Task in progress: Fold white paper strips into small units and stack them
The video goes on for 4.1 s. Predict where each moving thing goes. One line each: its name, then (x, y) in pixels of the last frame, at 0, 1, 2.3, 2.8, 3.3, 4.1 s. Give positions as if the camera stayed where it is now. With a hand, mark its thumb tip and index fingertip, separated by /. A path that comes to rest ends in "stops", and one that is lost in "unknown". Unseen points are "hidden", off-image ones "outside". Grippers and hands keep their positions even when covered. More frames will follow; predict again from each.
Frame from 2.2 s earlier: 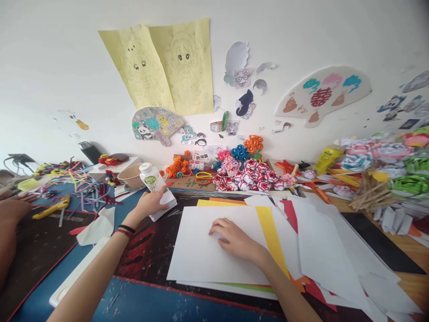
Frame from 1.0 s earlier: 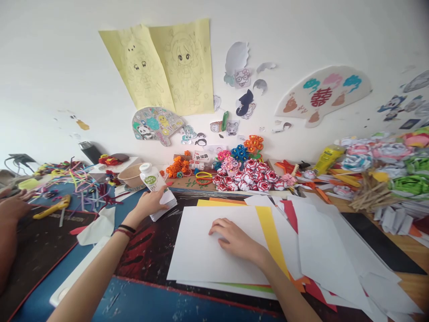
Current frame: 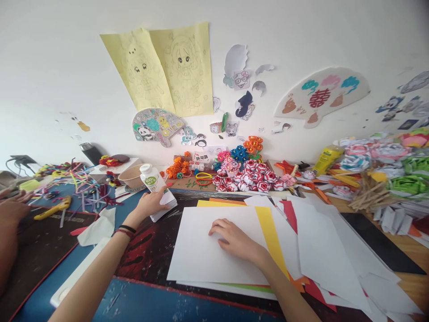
stack of white and colored paper sheets: (223, 248) (223, 248) (221, 250) (218, 246) (223, 232) (229, 243)
left hand: (170, 205)/(167, 186) (169, 203)/(167, 185) (186, 235)/(182, 224) (180, 234)/(179, 235) (187, 217)/(187, 219) (186, 229)/(190, 227)
right hand: (225, 241)/(210, 238) (225, 240)/(210, 237) (258, 265)/(255, 244) (266, 266)/(268, 244) (270, 229)/(281, 217) (286, 238)/(290, 228)

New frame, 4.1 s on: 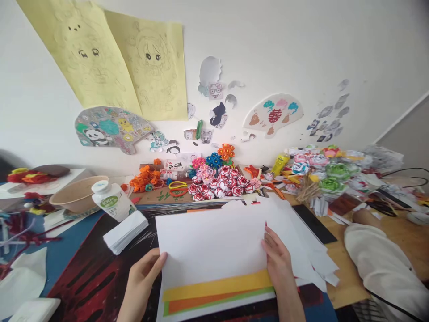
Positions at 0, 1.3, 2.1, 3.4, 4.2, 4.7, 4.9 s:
white paper strip: hidden hidden hidden (130, 225) (196, 231) (198, 224) (200, 223)
left hand: (167, 257)/(171, 252) (165, 261)/(167, 263) (131, 228)/(129, 217) (129, 231)/(127, 231) (192, 218)/(193, 219) (197, 218)/(199, 218) (196, 219)/(197, 223)
right hand: (264, 241)/(265, 230) (254, 257)/(251, 242) (231, 263)/(227, 242) (232, 263)/(228, 243) (205, 231)/(201, 227) (202, 224)/(204, 231) (203, 221)/(203, 225)

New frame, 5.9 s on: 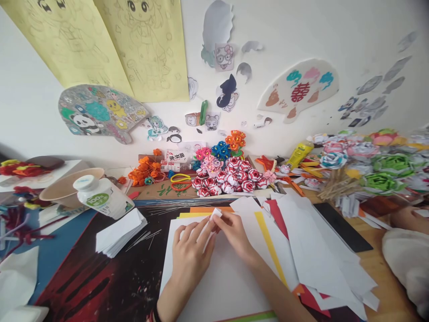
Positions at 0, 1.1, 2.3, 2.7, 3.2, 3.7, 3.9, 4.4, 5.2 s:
white paper strip: (216, 217) (211, 241) (213, 239) (212, 241) (212, 240) (212, 241) (212, 241) (214, 243) (214, 252)
left hand: (210, 236)/(215, 221) (213, 230)/(213, 239) (214, 231)/(214, 238) (215, 231)/(213, 240) (216, 233)/(220, 237) (217, 234)/(217, 243) (217, 235)/(217, 242) (218, 236)/(218, 243) (205, 229)/(205, 233)
right hand: (215, 215)/(212, 222) (212, 221)/(215, 234) (214, 220)/(220, 234) (214, 221)/(214, 231) (214, 221)/(218, 234) (213, 223)/(220, 237) (215, 223)/(215, 236) (215, 223)/(223, 237) (210, 231)/(221, 245)

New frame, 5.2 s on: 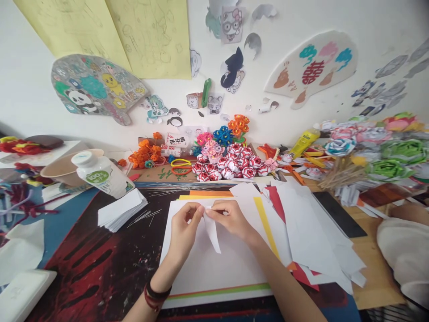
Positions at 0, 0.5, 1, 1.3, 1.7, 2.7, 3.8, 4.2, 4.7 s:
white paper strip: (211, 229) (210, 226) (210, 231) (212, 232) (211, 231) (216, 219) (223, 214) (226, 211) (228, 209)
left hand: (203, 208)/(204, 212) (203, 208)/(203, 213) (203, 209)/(205, 215) (206, 210)/(205, 220) (207, 211)/(204, 223) (215, 214)/(211, 227) (222, 219)/(216, 233) (224, 222)/(220, 236) (223, 223)/(221, 236)
right hand: (208, 209)/(219, 223) (210, 208)/(210, 214) (210, 209)/(213, 216) (210, 208)/(212, 215) (212, 206)/(217, 214) (221, 196)/(225, 206) (226, 192)/(229, 202) (229, 190)/(231, 200) (232, 189)/(234, 197)

